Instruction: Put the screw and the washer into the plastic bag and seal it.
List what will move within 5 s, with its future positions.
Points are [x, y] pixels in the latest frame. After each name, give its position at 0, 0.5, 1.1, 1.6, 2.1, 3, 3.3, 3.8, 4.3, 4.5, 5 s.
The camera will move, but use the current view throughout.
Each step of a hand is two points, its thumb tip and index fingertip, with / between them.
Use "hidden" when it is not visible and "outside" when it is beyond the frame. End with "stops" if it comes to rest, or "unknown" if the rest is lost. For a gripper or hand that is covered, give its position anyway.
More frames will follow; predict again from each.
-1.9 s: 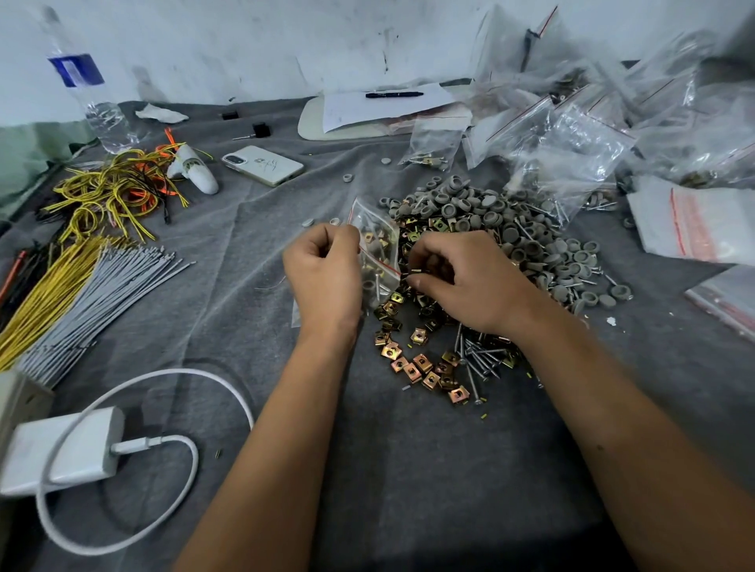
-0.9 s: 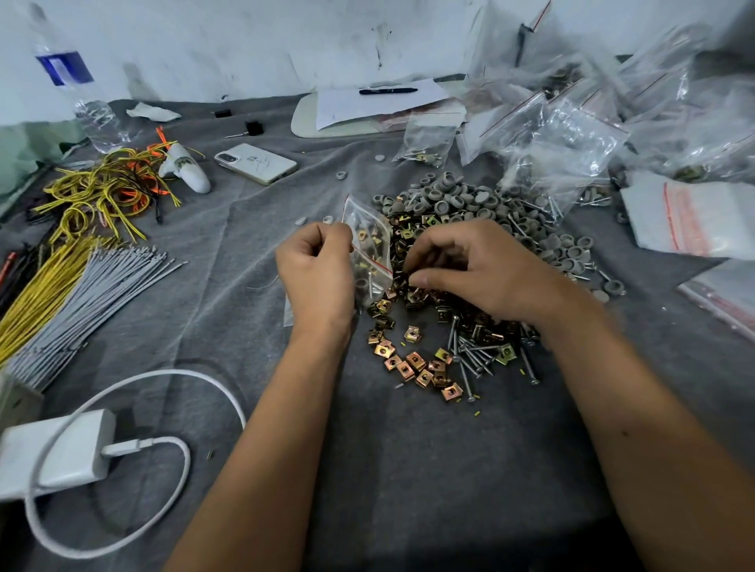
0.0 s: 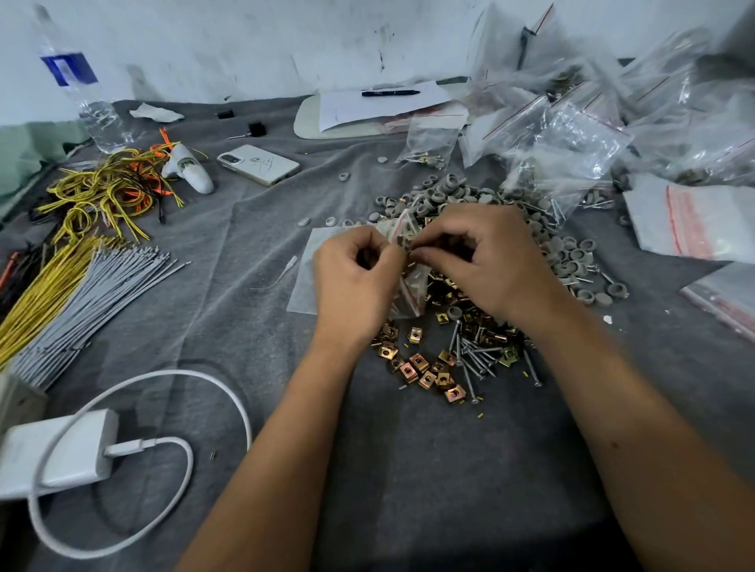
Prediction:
clear zip bag with red seal: [401, 281] [387, 257] [387, 256] [408, 288] [396, 260] [393, 258] [394, 257] [404, 261] [407, 267] [413, 284] [403, 272]
left hand: [392, 251]/[391, 268] [367, 244]/[358, 268] [364, 245]/[360, 270] [394, 251]/[393, 268] [374, 246]/[366, 270] [374, 245]/[364, 270] [374, 245]/[367, 270] [382, 246]/[377, 249] [415, 261]/[420, 242] [414, 263]/[410, 254] [388, 242]/[383, 228]
right hand: [416, 253]/[415, 242] [437, 326]/[434, 303] [434, 334]/[439, 316] [414, 262]/[409, 241] [437, 303]/[437, 276] [440, 294]/[447, 282] [427, 260]/[427, 248] [428, 244]/[428, 237] [425, 242]/[428, 234] [423, 248]/[425, 240] [420, 256]/[419, 245]

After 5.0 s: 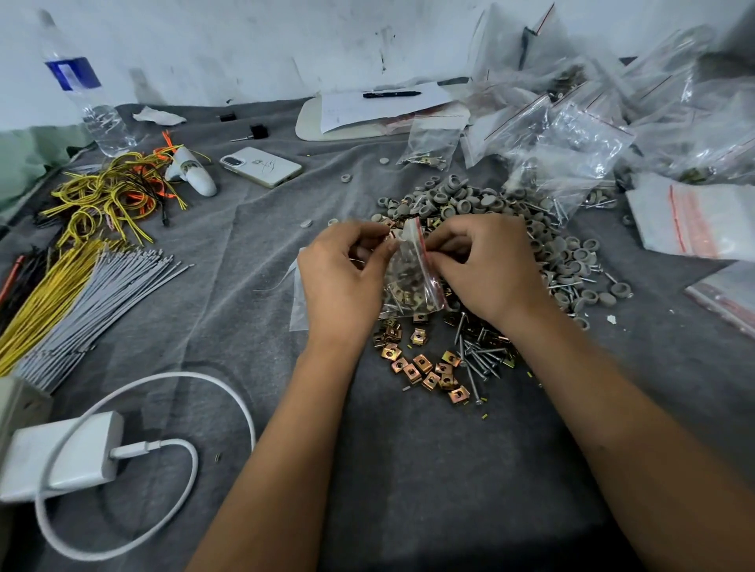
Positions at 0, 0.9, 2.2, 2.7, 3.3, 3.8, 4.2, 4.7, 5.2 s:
clear zip bag with red seal: [406, 274] [412, 274] [411, 267] [409, 269] [370, 231] [405, 212] [440, 289] [433, 312] [431, 317]
left hand: [391, 244]/[386, 230] [387, 257]/[409, 243] [399, 257]/[409, 242] [397, 249]/[403, 235] [364, 215]/[341, 184] [354, 188]/[375, 196] [392, 224]/[398, 236] [412, 242]/[400, 233] [405, 251]/[405, 248]
right hand: [422, 257]/[421, 247] [431, 244]/[428, 236] [442, 256]/[440, 253] [423, 267]/[412, 255] [409, 245]/[411, 236] [449, 130]/[438, 117] [464, 199]/[464, 184] [424, 236]/[431, 217] [417, 243]/[418, 233]

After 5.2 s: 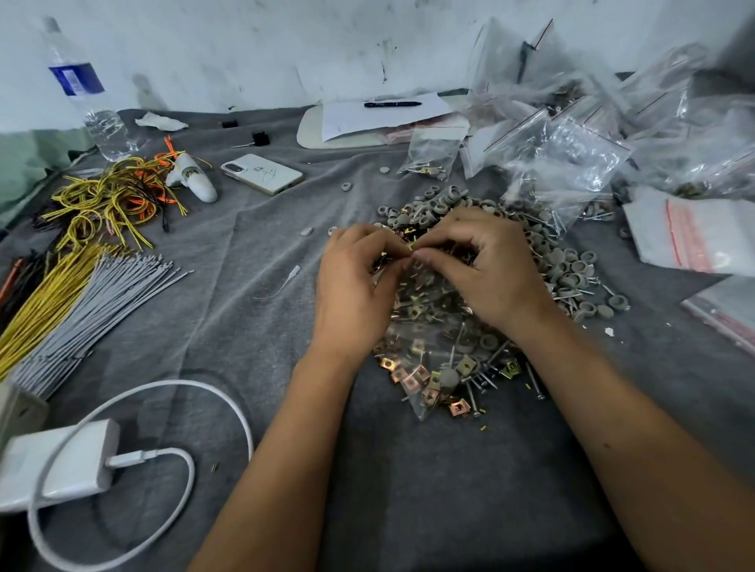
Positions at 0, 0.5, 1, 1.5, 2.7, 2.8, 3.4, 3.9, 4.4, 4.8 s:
clear zip bag with red seal: [431, 327] [431, 326] [432, 313] [433, 299] [461, 267] [451, 276] [458, 264] [584, 162] stops
left hand: [405, 261]/[405, 258] [409, 261]/[408, 261] [394, 261]/[398, 259] [383, 243]/[384, 251] [452, 253]/[447, 257] [450, 230]/[432, 230] [461, 214]/[435, 215] [564, 151]/[571, 157] [699, 242]/[697, 220] [730, 219]/[709, 251]
right hand: [418, 254]/[419, 243] [421, 253]/[427, 251] [447, 233]/[449, 231] [470, 211]/[470, 213] [515, 190]/[506, 200] [492, 204]/[488, 211] [504, 187]/[502, 193] [703, 135]/[692, 140] [707, 330]/[752, 326] [754, 222]/outside

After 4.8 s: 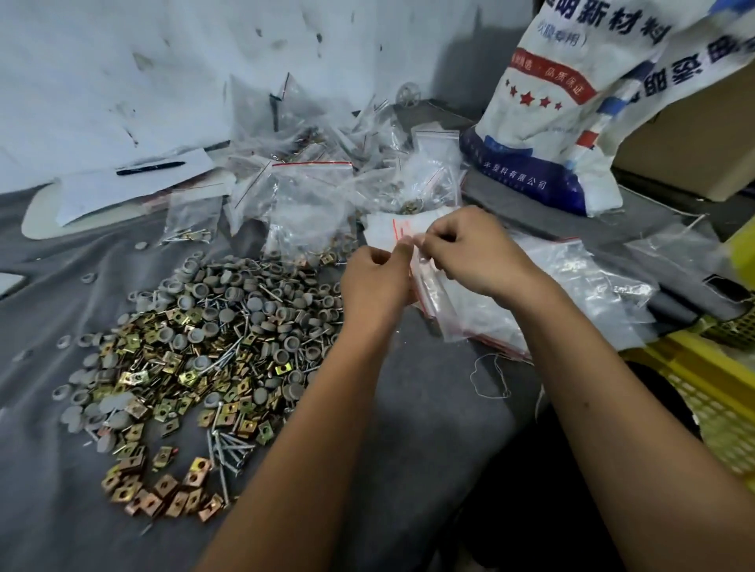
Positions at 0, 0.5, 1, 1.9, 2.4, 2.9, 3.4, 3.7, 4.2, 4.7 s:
clear zip bag with red seal: [458, 304] [156, 305] outside [160, 391] [172, 392] [149, 386] [156, 356] [15, 345] outside outside
left hand: [405, 238]/[403, 265] [112, 305]/[106, 310] [83, 362]/[92, 373] [158, 354]/[169, 360] [175, 353]/[169, 375] [129, 352]/[135, 388] [146, 366]/[126, 376] outside [78, 385]/[92, 376] [93, 368]/[100, 373]
right hand: [418, 237]/[431, 267] [183, 262]/[195, 283] [89, 331]/[135, 364] [156, 322]/[170, 355] [157, 329]/[166, 359] [150, 339]/[171, 364] [195, 333]/[191, 328] [164, 343]/[172, 329] [172, 412]/[167, 383] [169, 364]/[157, 356]

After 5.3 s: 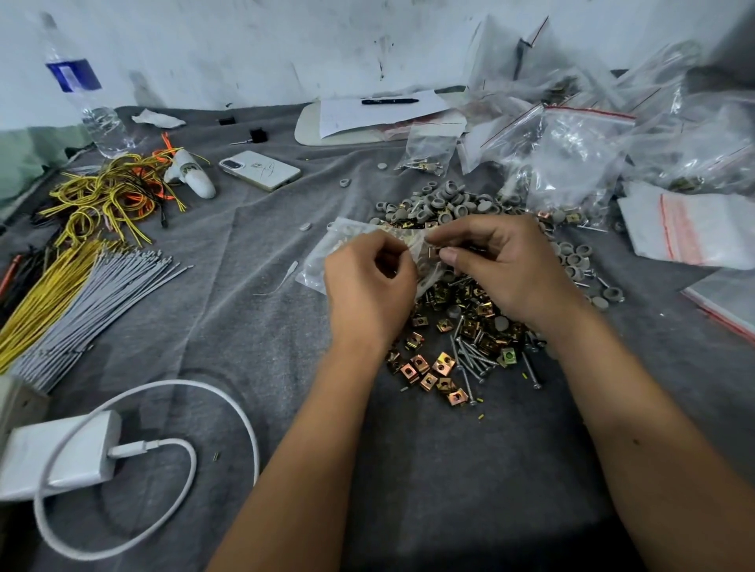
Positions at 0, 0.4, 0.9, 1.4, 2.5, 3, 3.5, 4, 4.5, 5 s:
clear zip bag with red seal: [330, 248] [383, 237] [396, 241] [355, 233] [386, 240] [383, 237] [383, 238] [402, 238] [378, 239] [381, 242]
left hand: [400, 255]/[410, 256] [366, 240]/[378, 244] [380, 244]/[390, 246] [411, 253]/[416, 255] [369, 246]/[373, 249] [365, 243]/[370, 248] [363, 245]/[370, 249] [397, 247]/[402, 251] [356, 239]/[363, 225] [357, 241]/[363, 231]
right hand: [443, 252]/[428, 235] [451, 275]/[451, 270] [457, 279]/[463, 273] [438, 267]/[426, 251] [437, 251]/[443, 245] [434, 269]/[430, 255] [411, 275]/[414, 264] [424, 269]/[414, 251] [431, 247]/[427, 249] [419, 267]/[442, 284]

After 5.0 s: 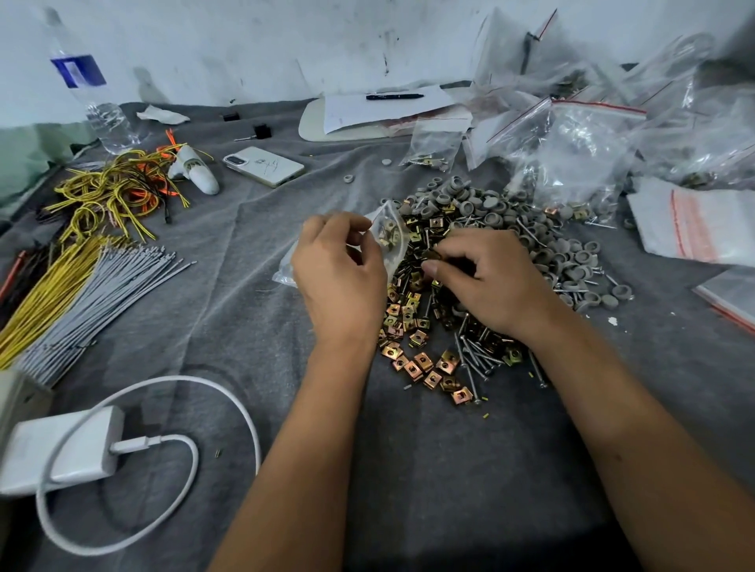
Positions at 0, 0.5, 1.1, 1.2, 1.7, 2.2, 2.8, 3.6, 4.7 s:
clear zip bag with red seal: [385, 238] [349, 223] [409, 250] [404, 248] [402, 244] [405, 248] [384, 239] [404, 249] [418, 252]
left hand: [361, 237]/[367, 226] [404, 245]/[412, 240] [386, 242]/[393, 232] [380, 241]/[387, 230] [375, 239]/[382, 231] [387, 241]/[395, 230] [358, 235]/[363, 226] [383, 241]/[389, 233] [397, 242]/[402, 236]
right hand: [423, 263]/[446, 281] [419, 264]/[446, 287] [424, 237]/[433, 245] [433, 254]/[433, 255] [468, 308]/[461, 298] [414, 253]/[401, 245] [406, 306]/[397, 283] [420, 248]/[416, 240] [430, 229]/[429, 239]

